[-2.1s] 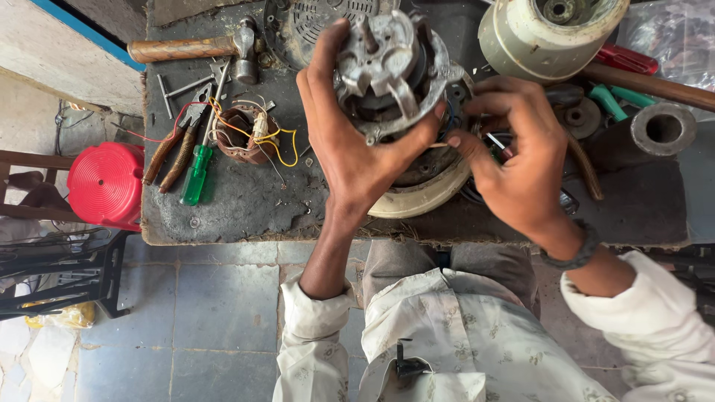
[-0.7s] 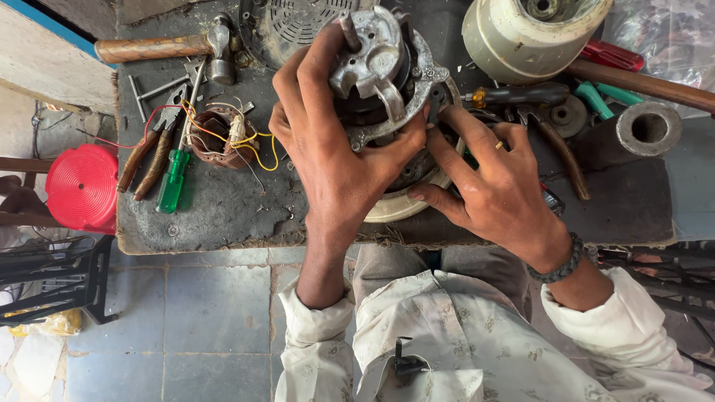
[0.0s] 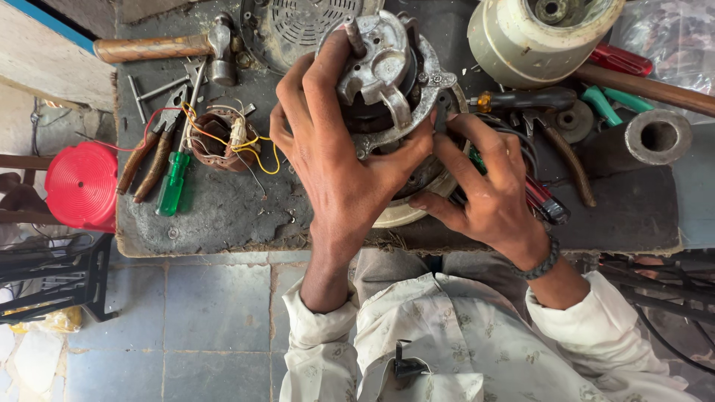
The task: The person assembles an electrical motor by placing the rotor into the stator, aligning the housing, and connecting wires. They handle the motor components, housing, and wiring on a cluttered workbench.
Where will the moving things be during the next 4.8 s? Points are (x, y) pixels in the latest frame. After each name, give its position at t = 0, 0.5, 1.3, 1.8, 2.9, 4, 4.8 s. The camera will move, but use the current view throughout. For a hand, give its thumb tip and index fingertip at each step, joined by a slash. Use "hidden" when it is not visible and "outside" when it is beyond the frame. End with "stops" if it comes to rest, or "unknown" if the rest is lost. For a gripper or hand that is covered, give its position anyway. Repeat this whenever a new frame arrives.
grey metal motor assembly: (382, 80) (386, 86) (386, 104) (400, 106) (382, 116) (376, 96) (417, 107)
left hand: (430, 117)/(339, 47) (440, 121)/(358, 49) (431, 135)/(357, 77) (436, 148)/(369, 78) (376, 167)/(330, 118) (374, 167)/(321, 111) (334, 136)/(337, 128)
right hand: (411, 201)/(438, 135) (401, 199)/(440, 136) (399, 217)/(423, 153) (445, 194)/(517, 100) (365, 158)/(348, 79) (383, 145)/(364, 78) (406, 160)/(405, 71)

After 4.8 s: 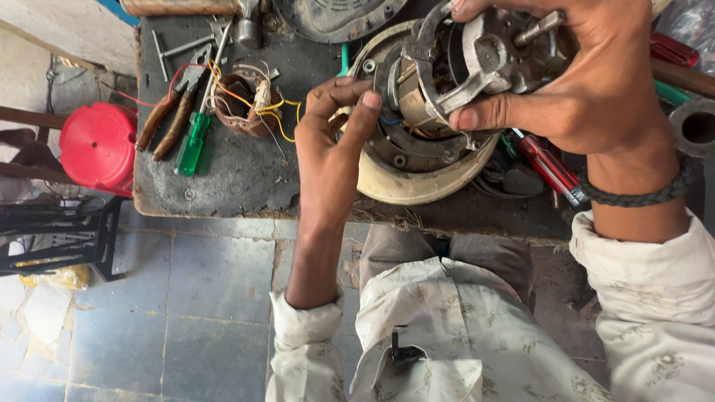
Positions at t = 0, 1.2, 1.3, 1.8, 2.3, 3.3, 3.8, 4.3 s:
grey metal motor assembly: (469, 69) (463, 80) (464, 83) (467, 84) (442, 89) (430, 97) (425, 99) (419, 102)
left hand: (369, 103)/(371, 97) (375, 101)/(370, 101) (377, 103)/(367, 105) (381, 95)/(372, 100) (374, 87)/(371, 91) (364, 113)/(357, 72) (358, 117)/(353, 69) (358, 112)/(358, 85)
right hand: (449, 125)/(465, 28) (443, 140)/(457, 46) (444, 144)/(462, 49) (444, 148)/(461, 48) (422, 135)/(426, 52) (427, 146)/(394, 74) (427, 147)/(390, 80) (418, 143)/(382, 76)

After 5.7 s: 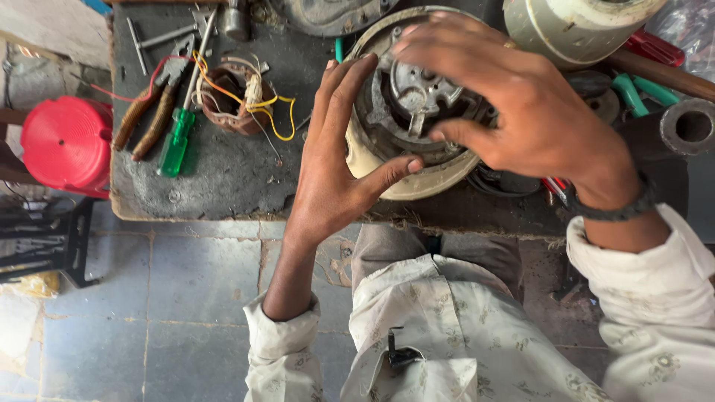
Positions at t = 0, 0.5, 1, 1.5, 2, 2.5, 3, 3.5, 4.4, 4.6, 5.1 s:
left hand: (422, 172)/(363, 67) (460, 140)/(428, 30) (461, 122)/(428, 47) (463, 116)/(440, 56) (462, 126)/(448, 57) (459, 128)/(445, 61) (439, 135)/(400, 44) (455, 134)/(397, 43) (457, 138)/(401, 48) (457, 138)/(401, 47) (456, 141)/(400, 52)
right hand: (439, 135)/(412, 59) (506, 105)/(511, 68) (491, 117)/(497, 89) (481, 112)/(492, 87) (500, 111)/(494, 82) (467, 129)/(495, 77) (489, 110)/(494, 69) (492, 86)/(477, 62) (479, 76)/(478, 77) (486, 82)/(476, 74) (476, 78)/(484, 82)

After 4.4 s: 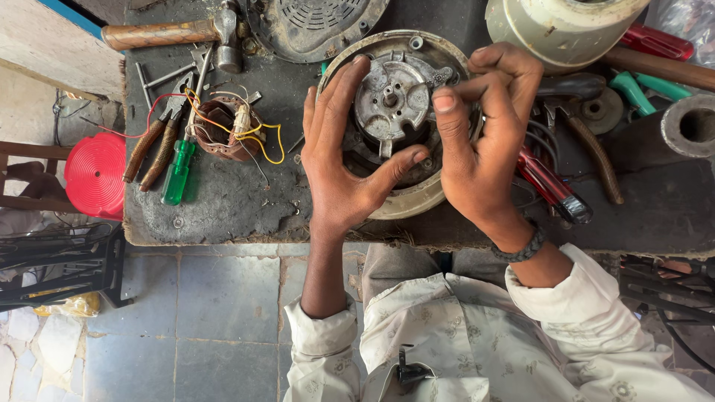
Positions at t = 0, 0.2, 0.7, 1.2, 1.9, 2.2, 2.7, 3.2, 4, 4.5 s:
cream plastic upper housing: (561, 27) (561, 27) (561, 27) (561, 27) (561, 27) outside outside (361, 113) (346, 131) (350, 131)
left hand: (427, 156)/(360, 74) (427, 155)/(360, 73) (426, 159)/(359, 79) (424, 168)/(360, 81) (422, 173)/(361, 90) (427, 173)/(365, 90) (286, 145)/(293, 92) (264, 147)/(280, 90) (271, 138)/(304, 92) (274, 138)/(304, 94)
right hand: (435, 96)/(443, 94) (441, 103)/(440, 92) (433, 98)/(449, 99) (433, 111)/(443, 92) (447, 116)/(468, 87) (553, 53)/(580, 3) outside (432, 195)/(423, 100) (362, 218)/(351, 141) (360, 205)/(358, 137)

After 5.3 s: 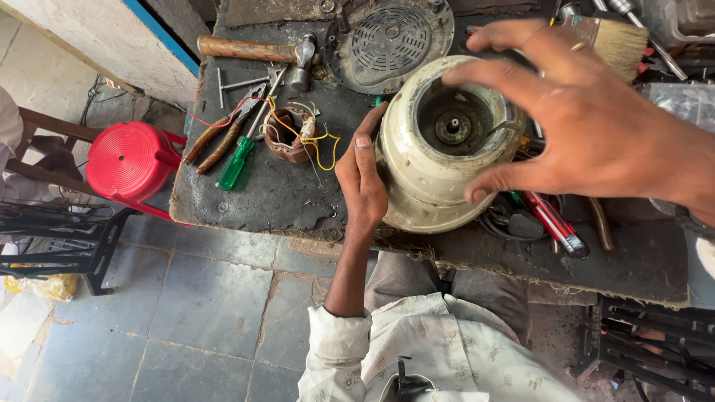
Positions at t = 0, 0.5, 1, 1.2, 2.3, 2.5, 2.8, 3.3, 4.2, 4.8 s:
cream plastic upper housing: (450, 132) (524, 57) (669, 90) (682, 108) (676, 151) (693, 136) (711, 131) (710, 132) (701, 124) (704, 122)
round dark metal disc: (600, 175) (600, 175) (600, 175) (600, 175) (600, 175) (600, 175) (600, 175) (600, 175) (607, 146) (613, 118)
left hand: (360, 136)/(378, 110) (358, 140)/(375, 110) (377, 133)/(383, 110) (379, 132)/(384, 110) (393, 137)/(399, 117) (394, 135)/(399, 114) (394, 135)/(399, 115) (525, 216)/(536, 205) (601, 172)/(603, 154) (598, 149)/(611, 121)
right hand: (475, 194)/(461, 91) (567, 141)/(576, 76) outside outside outside/(714, 180) outside outside outside outside outside

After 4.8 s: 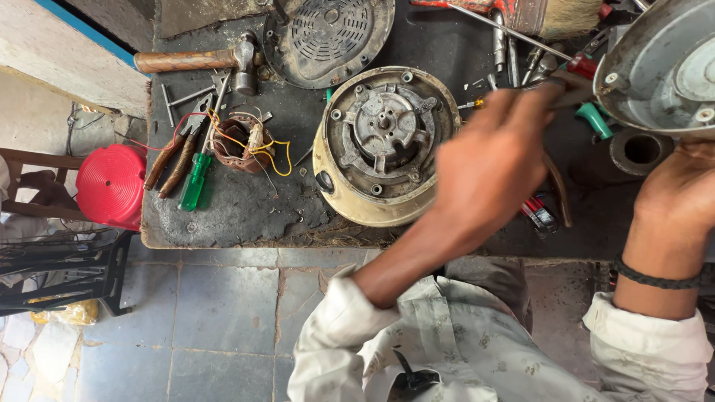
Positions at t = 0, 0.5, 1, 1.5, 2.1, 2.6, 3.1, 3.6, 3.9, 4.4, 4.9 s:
cream plastic upper housing: (666, 65) (659, 66) (651, 63) (656, 65) (654, 67) (634, 70) (355, 122) (360, 126) stops
round dark metal disc: (547, 89) (355, 106) (370, 121) (379, 126) (380, 124) (380, 124) hidden hidden hidden hidden hidden
left hand: (537, 125)/(543, 95) (327, 126)/(316, 105) (348, 145)/(351, 142) (354, 128)/(352, 110) (409, 173)/(358, 95) (412, 172)/(347, 81) (313, 143)/(315, 119) (308, 140)/(310, 116) (315, 144)/(314, 117) stops
right hand: outside/(711, 103) outside outside/(712, 96) outside/(712, 96) outside/(708, 99) (659, 143)/(654, 110) (353, 185)/(362, 134) (355, 188)/(363, 143) (355, 189)/(361, 145) (356, 183)/(365, 143) (393, 177)/(385, 145)

